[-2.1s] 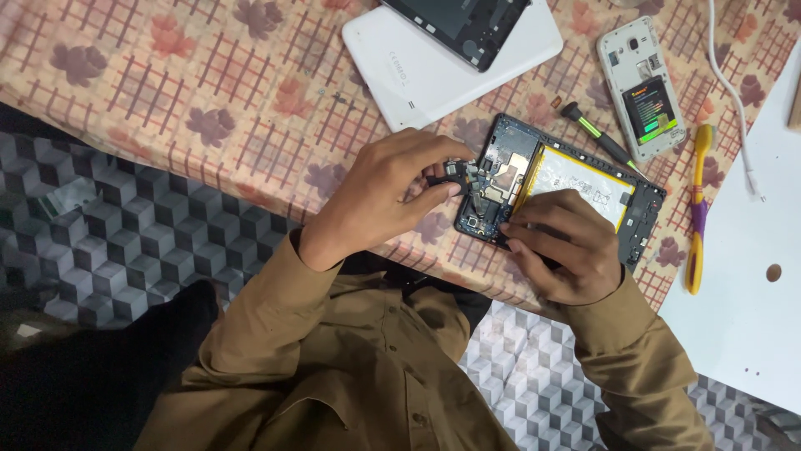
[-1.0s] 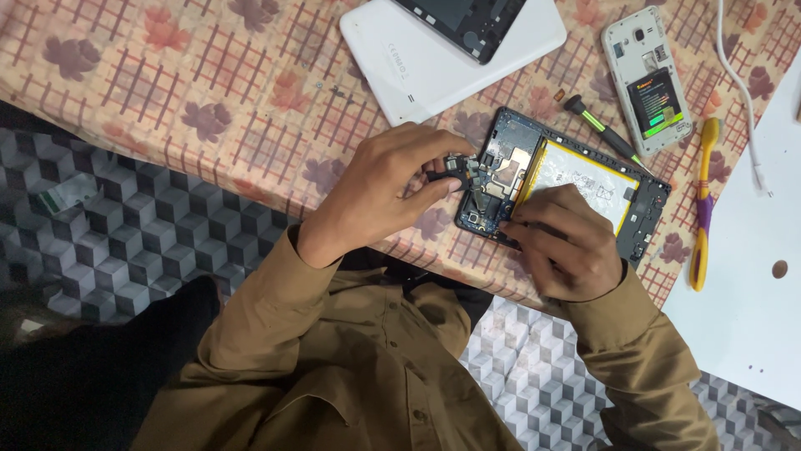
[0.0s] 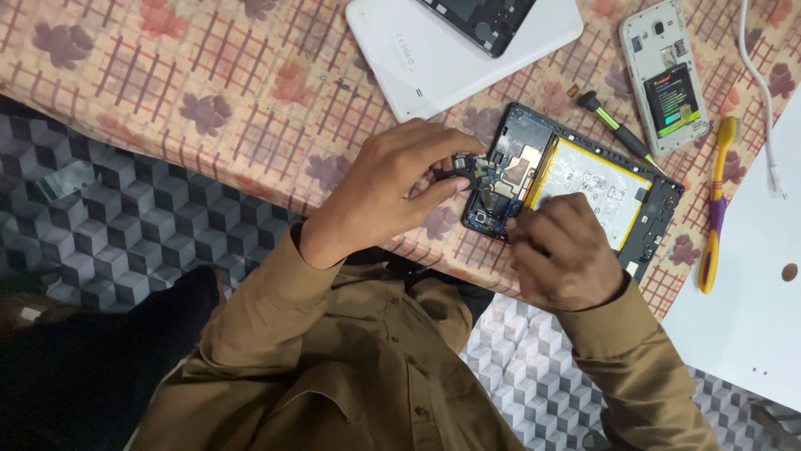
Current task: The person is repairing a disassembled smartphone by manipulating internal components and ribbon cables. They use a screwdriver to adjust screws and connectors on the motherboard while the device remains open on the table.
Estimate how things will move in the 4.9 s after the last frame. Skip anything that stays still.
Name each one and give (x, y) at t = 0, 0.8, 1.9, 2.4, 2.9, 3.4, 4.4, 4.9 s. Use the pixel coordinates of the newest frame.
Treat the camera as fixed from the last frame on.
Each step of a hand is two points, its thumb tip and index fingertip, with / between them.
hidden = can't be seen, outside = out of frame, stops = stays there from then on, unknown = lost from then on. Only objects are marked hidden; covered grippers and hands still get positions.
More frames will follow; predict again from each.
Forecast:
right hand: (518, 241)/(513, 236) (530, 244)/(522, 223) (514, 224)/(521, 211) (515, 226)/(523, 215) (511, 227)/(522, 219) (513, 224)/(525, 214) (513, 215)/(515, 213) (505, 225)/(514, 213)

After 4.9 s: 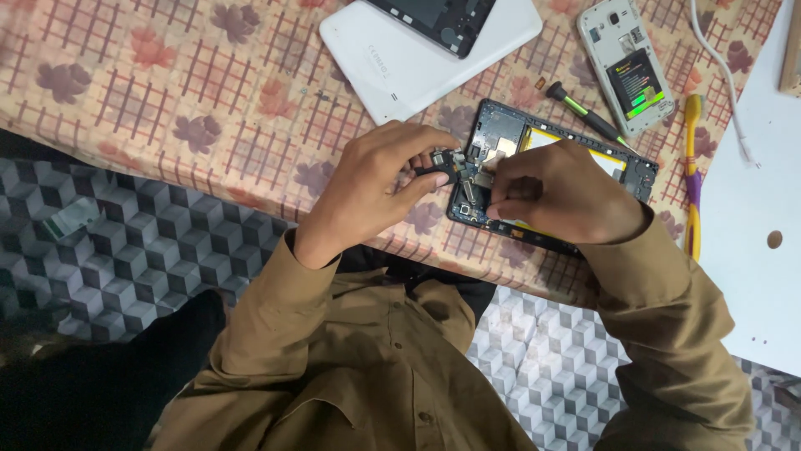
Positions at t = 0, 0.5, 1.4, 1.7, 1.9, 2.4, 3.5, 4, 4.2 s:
right hand: (495, 215)/(502, 202) (499, 222)/(498, 210) (521, 221)/(498, 214) (515, 229)/(505, 226) (488, 248)/(500, 232) (483, 234)/(493, 222) (491, 228)/(492, 223) (489, 234)/(493, 217) (496, 241)/(497, 212)

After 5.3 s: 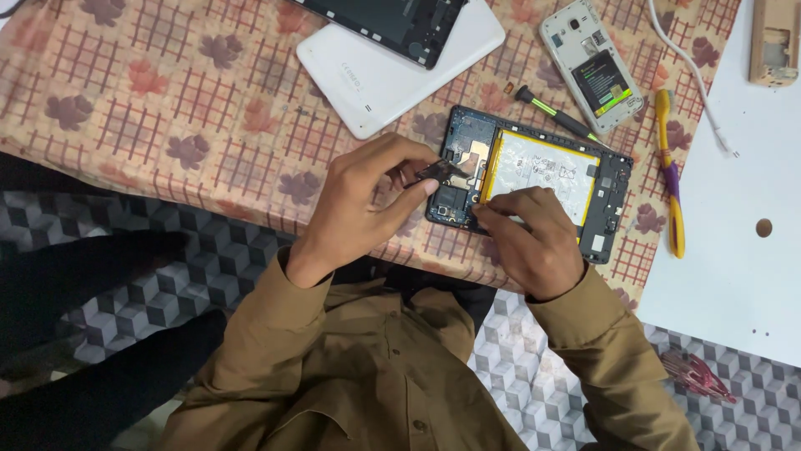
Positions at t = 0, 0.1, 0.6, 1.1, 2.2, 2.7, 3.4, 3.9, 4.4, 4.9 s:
right hand: (493, 234)/(481, 210) (488, 239)/(478, 208) (491, 237)/(470, 206) (492, 238)/(468, 207) (430, 249)/(463, 229) (477, 224)/(474, 215) (496, 225)/(491, 214) (484, 222)/(483, 209) (483, 218)/(486, 206) (497, 220)/(497, 208)

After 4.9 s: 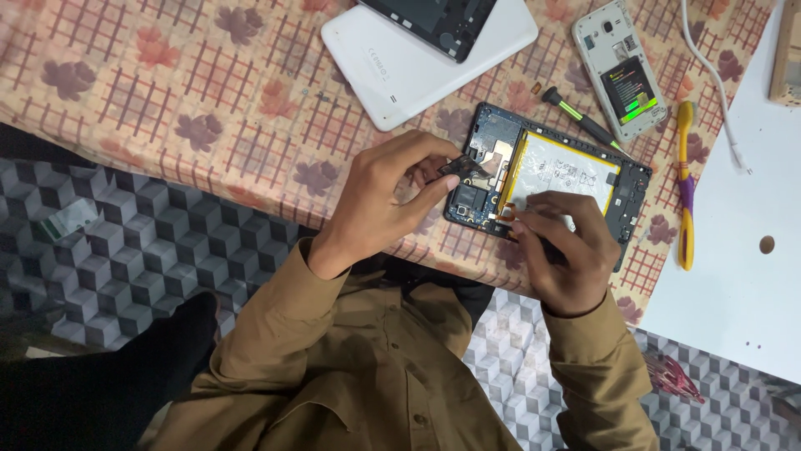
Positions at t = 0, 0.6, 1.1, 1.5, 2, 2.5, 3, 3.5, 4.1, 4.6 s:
small black circuit board with ribbon cable: (462, 168) (483, 204) (521, 185) (501, 191) (500, 171) (486, 175) (469, 184) (482, 173) (489, 153) (498, 179)
left hand: (456, 182)/(457, 158) (487, 213)/(483, 201) (516, 198)/(533, 164) (517, 180)/(528, 166) (512, 164)/(517, 150) (481, 172)/(481, 153) (461, 206)/(479, 168) (467, 201)/(496, 164) (501, 157)/(494, 147) (509, 164)/(498, 155)
right hand: (522, 224)/(524, 212) (541, 215)/(559, 198) (528, 231)/(542, 203) (487, 245)/(502, 224) (484, 230)/(502, 195) (473, 234)/(489, 194) (478, 226)/(485, 197) (527, 213)/(541, 196) (534, 220)/(546, 204) (477, 224)/(503, 192)

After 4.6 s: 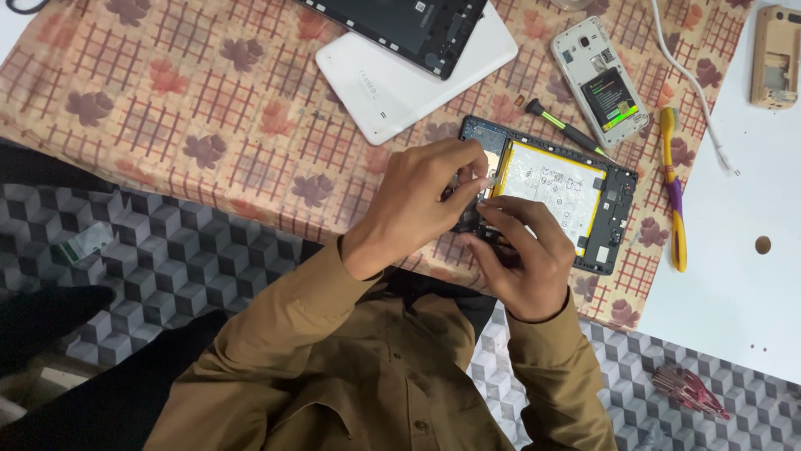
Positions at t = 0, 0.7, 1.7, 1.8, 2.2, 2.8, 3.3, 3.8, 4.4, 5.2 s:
small black circuit board with ribbon cable: (477, 194) (477, 192) (473, 190) (475, 186) (480, 166) (475, 184) (492, 186) (480, 191) (482, 201) (469, 203)
left hand: (485, 180)/(473, 172) (502, 179)/(501, 173) (474, 203)/(487, 181) (475, 193)/(488, 180) (490, 170)/(502, 135) (475, 189)/(477, 182) (483, 196)/(505, 182) (486, 164)/(522, 141) (471, 212)/(504, 173) (469, 206)/(471, 158)
right hand: (462, 238)/(483, 207) (502, 221)/(506, 207) (510, 216)/(520, 194) (516, 213)/(529, 188) (529, 207)/(553, 183) (504, 215)/(512, 197) (498, 213)/(510, 192) (488, 213)/(498, 209) (510, 213)/(519, 206) (475, 223)/(488, 195)

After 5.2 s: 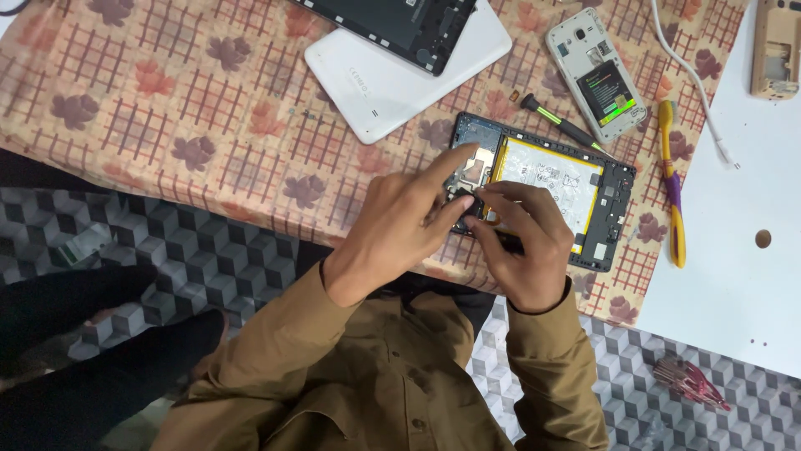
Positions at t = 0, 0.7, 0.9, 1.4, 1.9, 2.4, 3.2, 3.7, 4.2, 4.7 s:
small black circuit board with ribbon cable: (464, 200) (456, 210) (457, 211) (458, 210) (451, 209) (467, 202) (478, 213) (466, 200) (464, 206) (464, 212)
left hand: (463, 203)/(466, 153) (444, 239)/(451, 190) (447, 232)/(453, 197) (445, 231)/(446, 160) (445, 234)/(455, 177) (459, 195)/(481, 189) (468, 232)/(483, 203) (454, 202)/(464, 178) (456, 232)/(473, 184) (456, 237)/(466, 197)
right hand: (471, 220)/(484, 192) (472, 226)/(474, 205) (480, 225)/(475, 209) (480, 227)/(475, 213) (467, 230)/(465, 207) (501, 222)/(520, 196) (520, 199)/(524, 203) (481, 223)/(492, 196) (477, 229)/(485, 203) (484, 222)/(492, 204)

